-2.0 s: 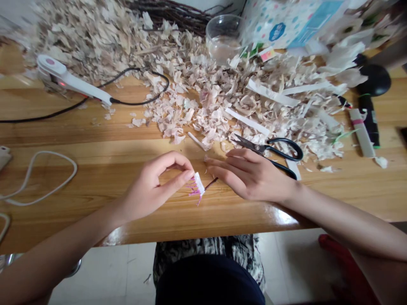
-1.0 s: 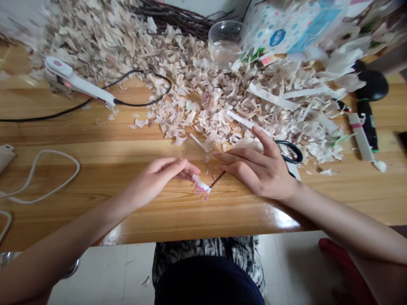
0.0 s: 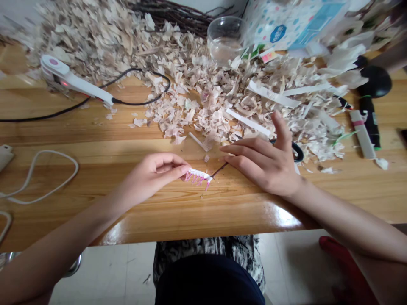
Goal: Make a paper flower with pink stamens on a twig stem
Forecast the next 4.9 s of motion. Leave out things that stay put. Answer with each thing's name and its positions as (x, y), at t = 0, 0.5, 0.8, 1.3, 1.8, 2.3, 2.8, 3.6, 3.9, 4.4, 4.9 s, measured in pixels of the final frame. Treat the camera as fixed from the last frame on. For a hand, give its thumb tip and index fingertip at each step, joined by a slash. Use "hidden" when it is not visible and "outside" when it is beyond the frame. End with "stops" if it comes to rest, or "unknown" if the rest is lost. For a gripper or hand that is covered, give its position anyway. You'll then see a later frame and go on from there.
twig stem with pale paper blossom: (225, 164) (222, 163) (221, 170) (217, 171) (216, 174) (215, 173) (214, 172) (211, 175) (210, 177) stops
white strip with pink stamens: (198, 176) (196, 175) (197, 180) (196, 182) (197, 186) (197, 188) (197, 188) (198, 190) (197, 190) (195, 189) (195, 187)
left hand: (190, 168)/(191, 173) (190, 166)/(190, 171) (192, 169)/(193, 174) (194, 175)/(195, 178) (195, 178)/(195, 181) (195, 179)/(196, 183) (196, 180)/(197, 183) (198, 181)/(197, 185) stops
right hand: (233, 156)/(227, 164) (232, 156)/(225, 163) (228, 165)/(225, 171) (229, 168)/(219, 171) (228, 167)/(215, 168) (225, 165)/(212, 165) (224, 164)/(213, 165) (223, 170)/(214, 171) (223, 171)/(212, 172) stops

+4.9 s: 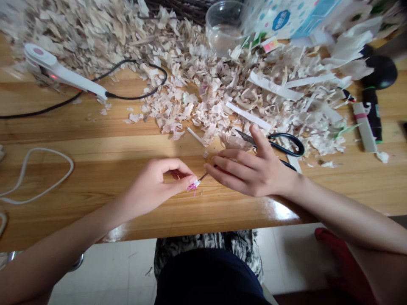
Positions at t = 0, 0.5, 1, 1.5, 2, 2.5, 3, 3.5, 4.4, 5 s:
right hand: (219, 167)/(208, 168) (220, 166)/(209, 166) (220, 167)/(208, 167) (220, 167)/(206, 167) (219, 168)/(206, 168) (220, 171)/(208, 169) (222, 178)/(211, 175) (231, 176)/(217, 177) (227, 186)/(213, 180) (233, 177)/(213, 183)

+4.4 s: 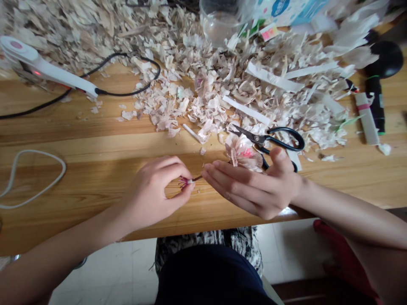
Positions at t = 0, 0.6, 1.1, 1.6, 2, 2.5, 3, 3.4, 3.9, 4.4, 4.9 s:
twig stem with pale paper blossom: (201, 176) (205, 173) (216, 173) (217, 174) (215, 172) (220, 173) (223, 176) (226, 186) (223, 186) (220, 184) (216, 173)
white strip with pink stamens: (186, 181) (187, 177) (190, 186) (190, 191) (193, 189) (197, 197) (196, 204) (194, 216) (193, 219) (191, 221) (188, 218)
left hand: (190, 183)/(190, 183) (193, 178)/(194, 179) (197, 187)/(195, 189) (197, 190)/(197, 193) (196, 190)/(200, 189) (199, 187)/(201, 196) (201, 195)/(198, 212) (205, 208)/(198, 220) (205, 212)/(201, 220) (201, 214)/(207, 231) (199, 207)/(202, 226)
right hand: (224, 185)/(210, 179) (231, 175)/(209, 182) (240, 180)/(219, 181) (223, 193)/(213, 185) (233, 188)/(214, 189) unknown

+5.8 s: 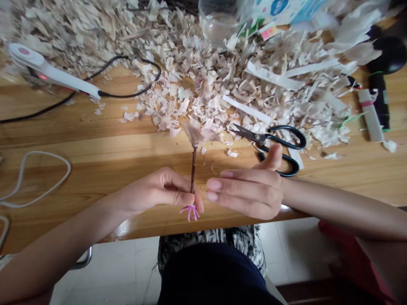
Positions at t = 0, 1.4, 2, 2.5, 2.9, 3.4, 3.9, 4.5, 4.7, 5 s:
twig stem with pale paper blossom: (193, 168) (203, 169) (201, 172) (186, 161) (192, 161) (195, 168) (191, 171) (188, 173) (181, 173) (185, 168)
white strip with pink stamens: (191, 211) (193, 212) (190, 213) (190, 205) (193, 203) (191, 210) (193, 220) (193, 216) (190, 212) (193, 213)
left hand: (198, 201)/(205, 212) (203, 204)/(205, 210) (197, 206)/(192, 207) (193, 200)/(186, 197) (202, 192)/(196, 203) (201, 207)/(188, 206) (200, 217)/(199, 215) (199, 219)/(192, 213) (196, 223)/(185, 209) (201, 210)/(192, 208)
right hand: (225, 198)/(208, 199) (221, 195)/(202, 192) (224, 199)/(204, 198) (213, 201)/(207, 204) (218, 199)/(214, 201) (221, 194)/(216, 199) (221, 195)/(215, 198) (220, 194)/(216, 198) (219, 193)/(217, 198) (222, 194)/(216, 197)

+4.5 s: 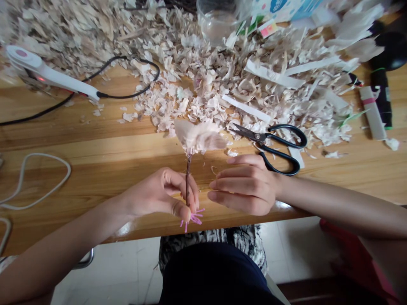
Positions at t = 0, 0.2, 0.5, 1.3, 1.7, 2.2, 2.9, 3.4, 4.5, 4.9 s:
twig stem with pale paper blossom: (188, 174) (181, 174) (185, 169) (210, 183) (221, 176) (203, 191) (204, 191) (207, 171) (213, 164) (218, 153)
white strip with pink stamens: (193, 218) (190, 213) (193, 214) (212, 222) (208, 167) (194, 160) (193, 162) (209, 138) (221, 129) (224, 119)
left hand: (199, 220)/(192, 215) (196, 224)/(184, 210) (200, 212)/(192, 209) (204, 198)/(211, 217) (194, 177)/(195, 184) (197, 180)/(192, 175) (193, 173)/(195, 178) (190, 166)/(197, 171) (192, 175)/(181, 178) (177, 154)/(181, 151)
right hand: (220, 195)/(216, 199) (219, 194)/(217, 199) (222, 195)/(216, 198) (219, 185)/(207, 183) (219, 185)/(220, 186) (198, 192)/(208, 194) (199, 191)/(208, 194) (208, 167)/(214, 173) (214, 158)/(217, 165) (220, 144)/(218, 153)

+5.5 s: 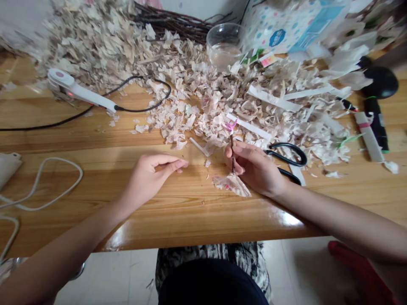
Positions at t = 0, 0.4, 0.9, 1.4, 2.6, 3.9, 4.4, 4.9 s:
twig stem with pale paper blossom: (233, 158) (224, 180) (211, 196) (190, 230) (182, 214) (180, 215) (178, 215) (177, 224)
white strip with pink stamens: (231, 127) (218, 145) (202, 171) (209, 218) (208, 195) (207, 192) (208, 194) (209, 201)
left hand: (184, 163)/(187, 166) (187, 166)/(189, 155) (199, 184)/(208, 181) (209, 224)/(216, 225) (209, 200)/(208, 216) (207, 197)/(209, 211) (207, 196)/(204, 217) (211, 205)/(204, 225)
right hand: (233, 147)/(228, 157) (222, 172)/(221, 181) (208, 198)/(215, 201) (211, 231)/(205, 227) (216, 201)/(212, 191) (211, 193)/(207, 187) (212, 204)/(208, 189) (209, 211)/(205, 203)

